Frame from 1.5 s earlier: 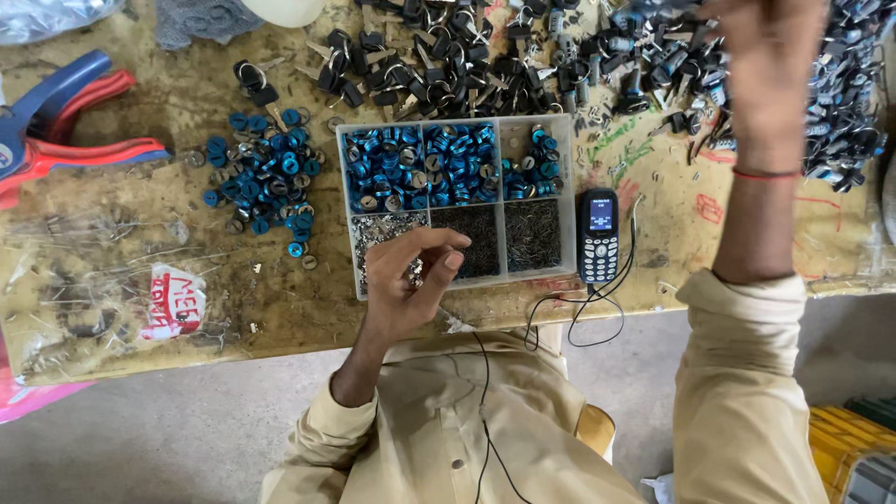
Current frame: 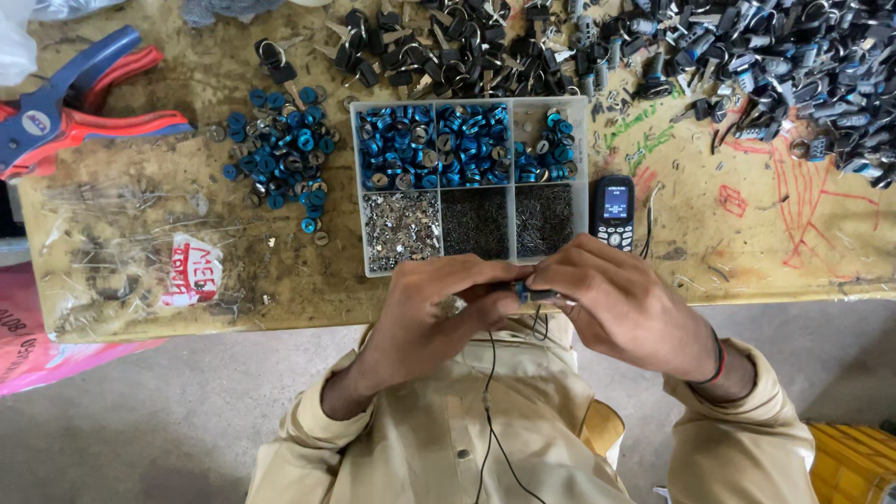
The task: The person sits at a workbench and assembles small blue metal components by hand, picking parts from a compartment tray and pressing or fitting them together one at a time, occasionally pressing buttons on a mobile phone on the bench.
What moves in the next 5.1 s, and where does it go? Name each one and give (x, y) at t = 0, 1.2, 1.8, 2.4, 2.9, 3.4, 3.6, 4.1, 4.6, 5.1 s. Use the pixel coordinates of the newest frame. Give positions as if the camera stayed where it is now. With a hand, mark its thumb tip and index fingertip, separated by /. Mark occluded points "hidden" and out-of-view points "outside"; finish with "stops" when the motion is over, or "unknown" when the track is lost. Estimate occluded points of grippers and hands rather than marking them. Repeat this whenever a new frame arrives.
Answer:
grey metal lock cylinder: (504, 291) (439, 289) (403, 254) (309, 225) (413, 262) (485, 284) (473, 284) (480, 245) (479, 239) (473, 245)
black-headed keys on a ring: (546, 295) (463, 286) hidden hidden (483, 270) (550, 307) (758, 207) hidden hidden hidden
blue slotted lock cap: (521, 291) (455, 284) (413, 245) (341, 175) hidden hidden hidden hidden hidden hidden
left hand: (515, 312)/(523, 267) (450, 296)/(461, 265) (412, 256)/(407, 222) (310, 231)/(321, 204) (394, 266)/(425, 248) (464, 277)/(486, 270) (460, 281)/(477, 278) (466, 243)/(481, 238) (469, 232)/(487, 230) (462, 243)/(480, 241)
right hand: (555, 298)/(543, 271) (511, 302)/(477, 277) (473, 260)/(431, 228) (383, 197)/(356, 165) (452, 255)/(425, 226) (526, 293)/(530, 274) (716, 207)/(739, 181) (643, 113)/(639, 102) (508, 19)/(515, 19) outside/(666, 16)

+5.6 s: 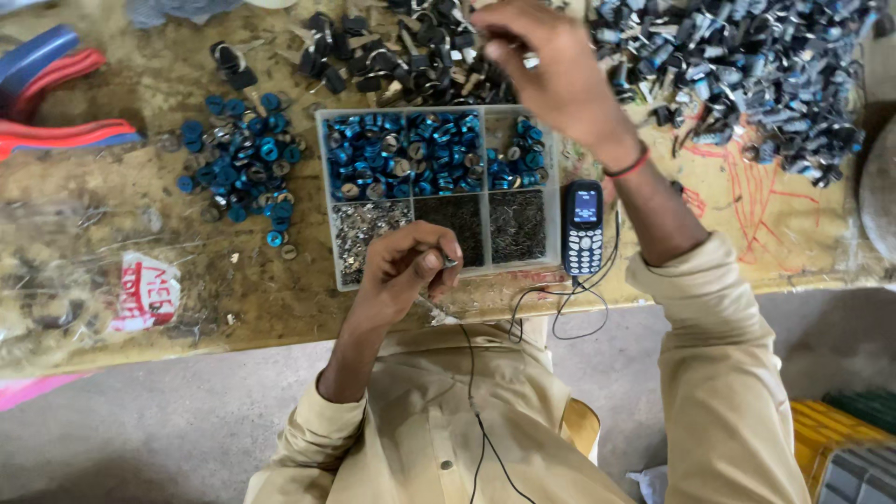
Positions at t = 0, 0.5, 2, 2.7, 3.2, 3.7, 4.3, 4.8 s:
grey metal lock cylinder: (447, 259) (437, 273) (474, 287) (486, 315) (487, 305) (482, 282) (474, 299) hidden
black-headed keys on a ring: (678, 192) (678, 192) (678, 192) (678, 192) (678, 192) (695, 207) (508, 288) hidden
blue slotted lock cap: hidden hidden (532, 251) (494, 316) (496, 308) (492, 286) hidden hidden
left hand: (433, 255)/(452, 250) (422, 268)/(440, 267) (459, 284)/(479, 285) (484, 309)/(480, 280) (486, 304)/(500, 299) (477, 281)/(496, 275) (487, 304)/(497, 275) (404, 244)/(395, 186)
right hand: (471, 27)/(456, 8) (705, 179)/(700, 170) (535, 266)/(536, 232) (505, 313)/(521, 293) (572, 255)/(573, 218) (675, 221)/(680, 214) (500, 317)/(479, 275) unknown

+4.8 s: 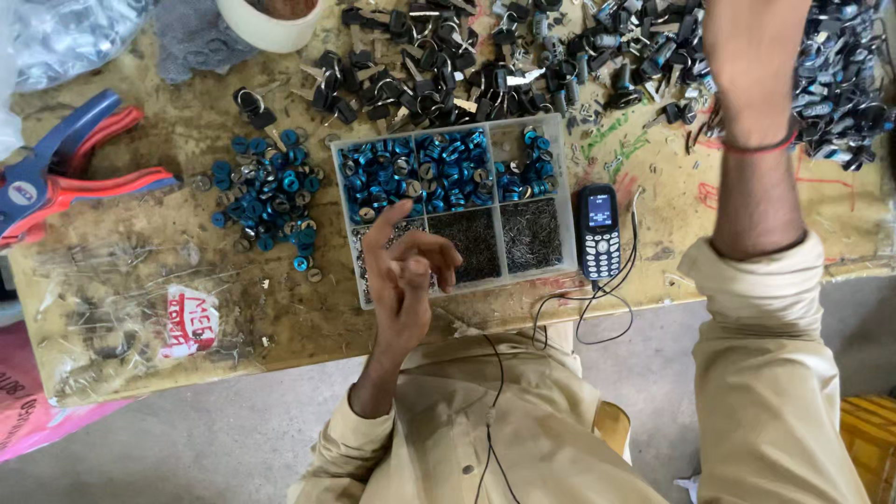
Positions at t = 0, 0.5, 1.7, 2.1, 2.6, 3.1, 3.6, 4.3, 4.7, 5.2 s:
grey metal lock cylinder: hidden hidden (473, 312) (419, 301) (319, 255) (258, 263) (310, 269) (281, 260) (289, 268) (279, 279)
black-headed keys on a ring: hidden hidden (502, 307) (448, 279) (383, 246) (318, 213) (319, 245) (319, 291) (316, 267) (312, 241)
blue slotted lock cap: hidden hidden (488, 314) (431, 294) (349, 243) (274, 196) hidden hidden hidden hidden
left hand: (421, 258)/(409, 203) (454, 258)/(454, 224) (478, 325)/(497, 304) (431, 301)/(441, 275) (315, 266)/(313, 245) (251, 274)/(268, 247) (292, 285)/(322, 254) (279, 272)/(286, 244) (281, 280)/(297, 255) (264, 289)/(283, 264)

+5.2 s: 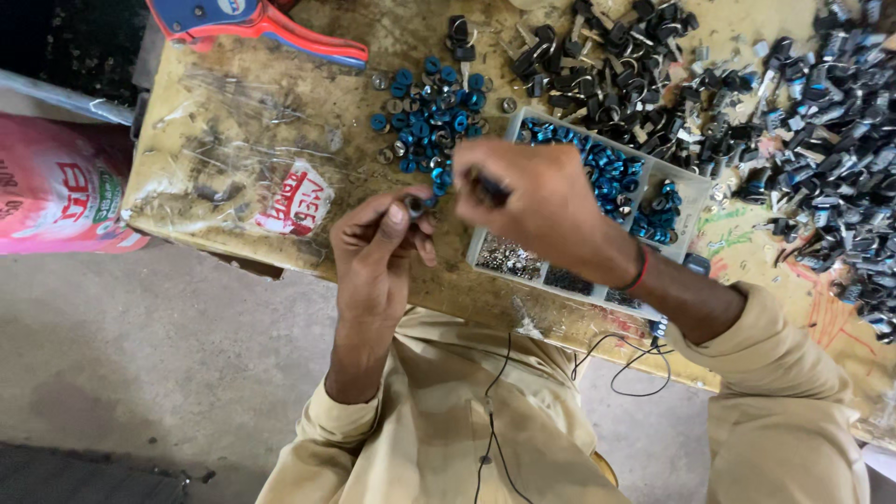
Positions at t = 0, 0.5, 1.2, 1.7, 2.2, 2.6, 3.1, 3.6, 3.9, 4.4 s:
grey metal lock cylinder: (414, 204) (485, 252) (571, 269) (566, 269) (568, 291) (575, 387) (553, 382) (527, 322) (556, 321) (566, 324)
black-headed keys on a ring: (487, 186) (564, 132) (770, 323) stops
left hand: (400, 207)/(421, 193) (477, 257)/(493, 241) (566, 273)/(578, 261) (562, 273)/(575, 263) (567, 301)/(581, 294) (573, 397)/(591, 396) (553, 399)/(570, 394) (521, 333)/(544, 321) (544, 320)/(558, 280) (556, 320)/(560, 279)
right hand: (463, 171)/(464, 166) (529, 133)/(535, 121) (806, 306)/(814, 290) (759, 180)/(780, 183) (618, 190)/(626, 184) (433, 206)/(420, 190) (426, 212)/(414, 203) (552, 234)/(550, 210) (605, 308)/(597, 294) (585, 321)/(580, 305)

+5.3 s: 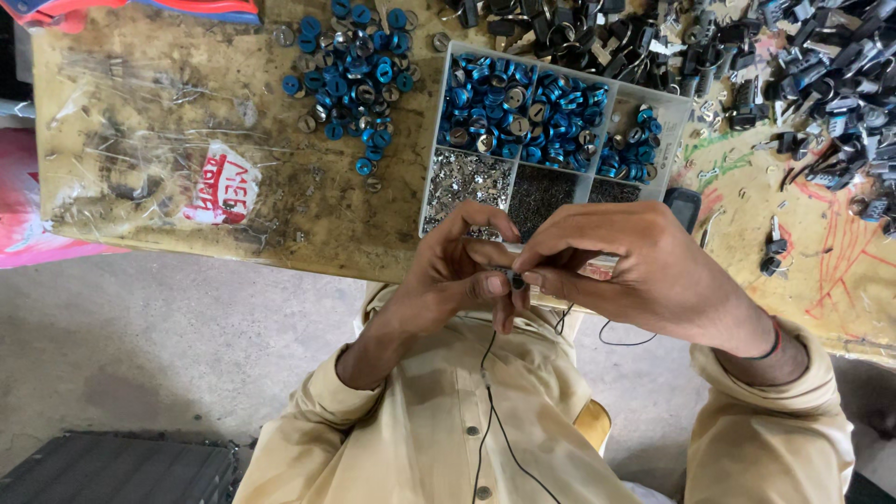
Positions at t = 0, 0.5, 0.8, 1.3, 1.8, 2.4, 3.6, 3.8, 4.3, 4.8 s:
grey metal lock cylinder: (514, 280) (502, 265) (500, 247) (517, 265) (525, 268) (543, 275) (549, 275) (555, 281) (559, 292) (545, 303)
black-headed keys on a ring: (773, 249) (773, 249) (773, 249) (773, 249) (773, 249) (773, 249) (773, 249) (781, 247) (697, 272) (581, 306)
blue slotted lock cap: hidden hidden hidden hidden (648, 141) (552, 275) (559, 279) (563, 286) (569, 299) (553, 307)
left hand: (504, 281)/(508, 235) (496, 269)/(513, 220) (496, 258)/(514, 231) (507, 262)/(520, 257) (516, 265)/(528, 262) (526, 277)/(538, 278) (548, 277)/(561, 269) (551, 279)/(567, 278) (555, 293)/(571, 291) (543, 301)/(554, 298)
right hand: (536, 285)/(526, 262) (517, 264)/(521, 245) (527, 279)/(522, 255) (642, 138)/(652, 126) (661, 149)/(654, 123) (568, 275)/(556, 264) (647, 284)/(644, 256) (771, 246)/(784, 239) (690, 312)/(699, 309) (552, 321)/(565, 287)

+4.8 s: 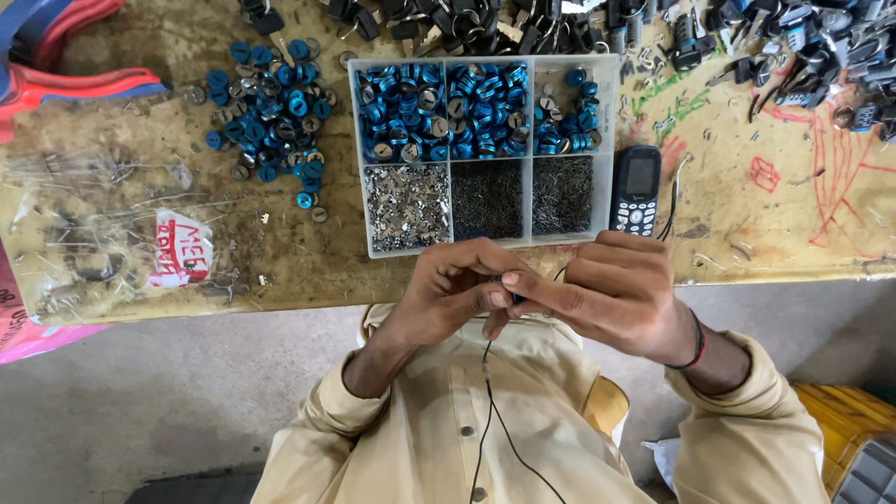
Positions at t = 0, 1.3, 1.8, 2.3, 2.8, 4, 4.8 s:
grey metal lock cylinder: (507, 293) (531, 331) hidden hidden hidden hidden hidden
lock cylinder with blue cap: hidden hidden hidden (691, 194) (526, 272) (469, 263) (456, 299)
black-headed keys on a ring: hidden hidden hidden (742, 207) (565, 281) (492, 267) (645, 301)
left hand: (506, 290)/(519, 285) (472, 284)/(502, 231) (467, 218)/(480, 187) (513, 247)/(533, 195) (538, 287)/(543, 264) (471, 270)/(485, 252) (446, 312)/(475, 288)
right hand: (519, 309)/(513, 275) (600, 311)/(526, 255) (674, 25)/(707, 9) (681, 213)/(685, 159) (558, 289)/(564, 267) (560, 296)/(505, 262) (640, 301)/(635, 278)

